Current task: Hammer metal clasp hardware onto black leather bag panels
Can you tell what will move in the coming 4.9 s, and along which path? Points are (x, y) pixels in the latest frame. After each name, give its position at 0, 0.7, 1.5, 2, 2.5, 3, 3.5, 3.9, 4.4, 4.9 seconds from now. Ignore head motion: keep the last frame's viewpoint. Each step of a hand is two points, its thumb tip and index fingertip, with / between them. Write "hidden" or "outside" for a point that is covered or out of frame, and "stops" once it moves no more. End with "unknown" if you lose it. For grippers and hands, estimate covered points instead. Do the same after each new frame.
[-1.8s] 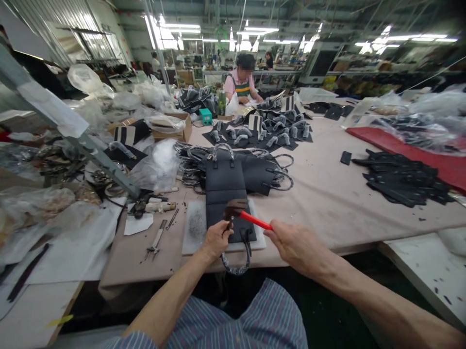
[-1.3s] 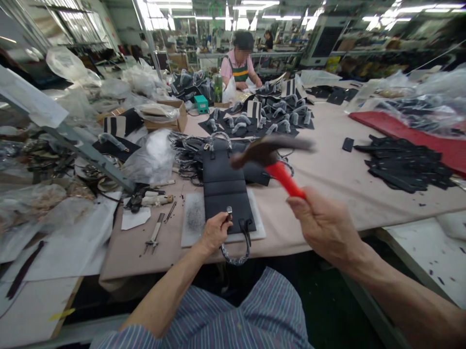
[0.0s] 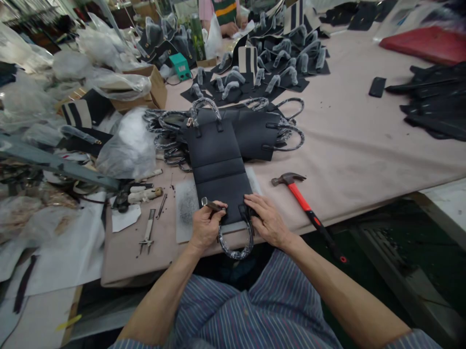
claw hammer with red and black handle: (309, 212) (309, 212) (309, 212) (309, 212) (307, 210) (334, 186) (302, 205) (284, 213) (298, 202) (301, 207)
narrow two-prong metal punch: (212, 206) (211, 207) (214, 206) (227, 205) (228, 201) (229, 199) (231, 199) (231, 203) (230, 199) (242, 204)
left hand: (221, 209)/(224, 207) (223, 208)/(223, 205) (227, 209)/(228, 205) (230, 209)/(234, 206) (230, 210)/(233, 207) (230, 210)/(233, 208) (231, 210)/(233, 209) (231, 210)/(233, 209) (231, 210)/(233, 207) (235, 211)/(237, 210)
right hand: (256, 217)/(243, 202) (255, 216)/(244, 201) (256, 217)/(245, 201) (255, 217)/(244, 201) (299, 207)/(301, 202) (313, 185)/(304, 197) (289, 202)/(297, 214) (279, 204)/(294, 216) (284, 197)/(282, 196) (247, 209)/(238, 200)

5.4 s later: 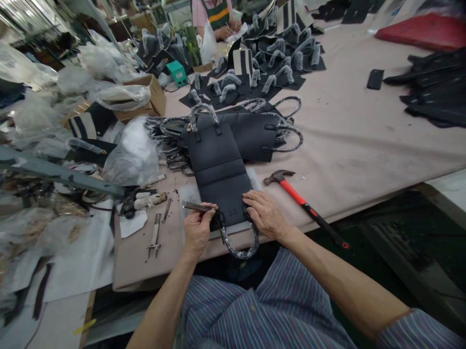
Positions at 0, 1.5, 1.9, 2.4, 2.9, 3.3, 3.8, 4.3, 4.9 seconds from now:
claw hammer with red and black handle: (304, 206) (304, 206) (304, 206) (304, 206) (304, 206) (304, 206) (304, 206) (304, 203) (295, 196)
narrow two-prong metal punch: (198, 207) (171, 220) stops
thin dark metal hole punch: (167, 209) (164, 204) (203, 203) (217, 206) (220, 206) (220, 206) (223, 206) (229, 209) (231, 206)
left hand: (212, 209)/(211, 206) (166, 210)/(159, 215) (211, 208)/(209, 204) (224, 207)/(225, 206) (227, 207)/(229, 207) (227, 207)/(228, 207) (229, 207)/(231, 208) (231, 211)/(233, 211) (231, 211)/(233, 212)
right hand: (248, 208)/(240, 201) (246, 208)/(238, 203) (247, 208)/(239, 202) (248, 207)/(240, 201) (248, 207)/(240, 201) (248, 207)/(241, 201) (247, 207)/(241, 202) (296, 201)/(297, 195) (277, 201)/(287, 209)

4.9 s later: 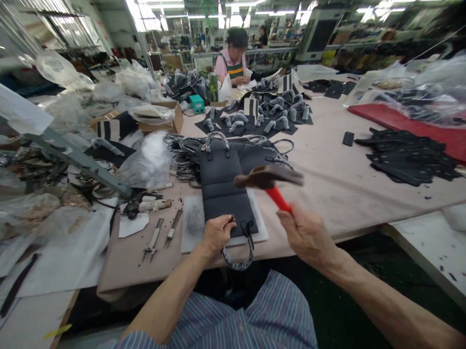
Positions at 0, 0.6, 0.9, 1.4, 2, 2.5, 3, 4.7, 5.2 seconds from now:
claw hammer with red and black handle: (290, 214) (295, 212) (282, 228) (293, 225) stops
black leather bag panel with handles: (224, 191) (224, 191) (224, 191) (224, 191) (224, 191) (224, 191) (224, 191) outside outside
thin dark metal hole punch: (232, 220) (232, 220) (232, 222) (232, 221) (200, 206) (175, 220) (163, 215) hidden (168, 223)
left hand: (232, 224)/(234, 225) (232, 224)/(235, 226) (232, 224)/(235, 226) (233, 224)/(235, 224) (205, 204)/(204, 209) (177, 224)/(173, 230) (164, 220)/(162, 221) unknown
right hand: (277, 214)/(283, 223) (277, 216)/(284, 227) (271, 226)/(280, 234) (268, 218)/(264, 210) (248, 224)/(242, 216) stops

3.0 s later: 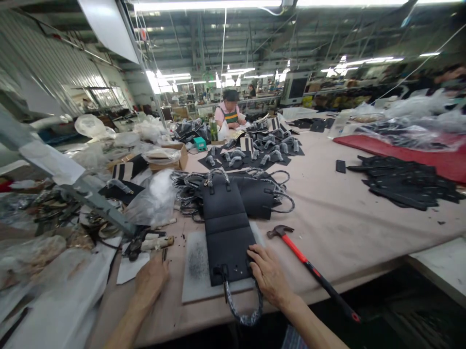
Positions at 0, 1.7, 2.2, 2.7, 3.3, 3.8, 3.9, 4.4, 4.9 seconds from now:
black leather bag panel with handles: (227, 225) hidden outside hidden hidden hidden hidden hidden hidden
black leather bag panel with handles: (246, 196) (246, 196) (246, 196) (246, 196) (246, 196) (246, 196) (246, 195) (246, 194) (205, 158)
thin dark metal hole punch: (165, 255) hidden (170, 264) stops

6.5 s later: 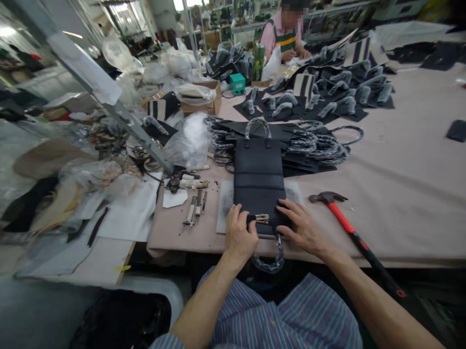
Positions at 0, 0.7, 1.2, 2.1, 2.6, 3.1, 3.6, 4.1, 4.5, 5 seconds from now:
wide two-prong metal punch: (191, 212) hidden hidden (233, 196) (237, 203) (241, 207) (245, 210) (241, 212) (244, 210) (253, 206)
left hand: (251, 222)/(251, 213) (205, 209)/(208, 207) unknown
right hand: (279, 223)/(275, 207) (283, 220)/(277, 213) (291, 220)/(283, 219) (289, 218)/(283, 216) stops

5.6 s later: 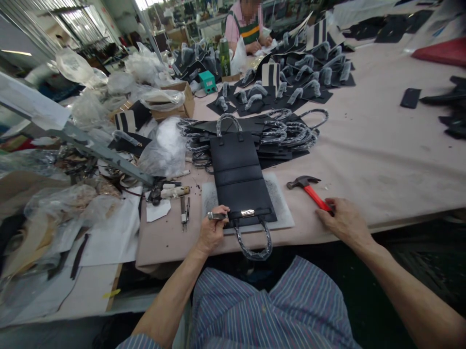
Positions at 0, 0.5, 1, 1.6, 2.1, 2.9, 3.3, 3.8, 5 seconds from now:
claw hammer with red and black handle: (331, 211) (331, 210) (323, 223) (299, 203) (331, 203) (327, 211) stops
wide two-prong metal punch: (217, 216) (219, 215) (226, 213) (227, 211) (227, 211) (224, 212) (230, 212) (203, 200) (252, 203)
left hand: (226, 218)/(226, 216) (226, 218)/(227, 215) (226, 218)/(230, 214) (227, 219)/(232, 214) (227, 218)/(231, 214) (227, 216)/(230, 210) (229, 215)/(233, 210) (214, 204)/(215, 204) (264, 206)/(264, 203)
right hand: (319, 207)/(325, 200) (319, 205)/(322, 203) (313, 212)/(313, 219) (274, 212)/(284, 222) (282, 208)/(293, 218) (285, 210)/(279, 201) (276, 212)/(268, 205) (275, 211)/(268, 205) (278, 216)/(275, 197)

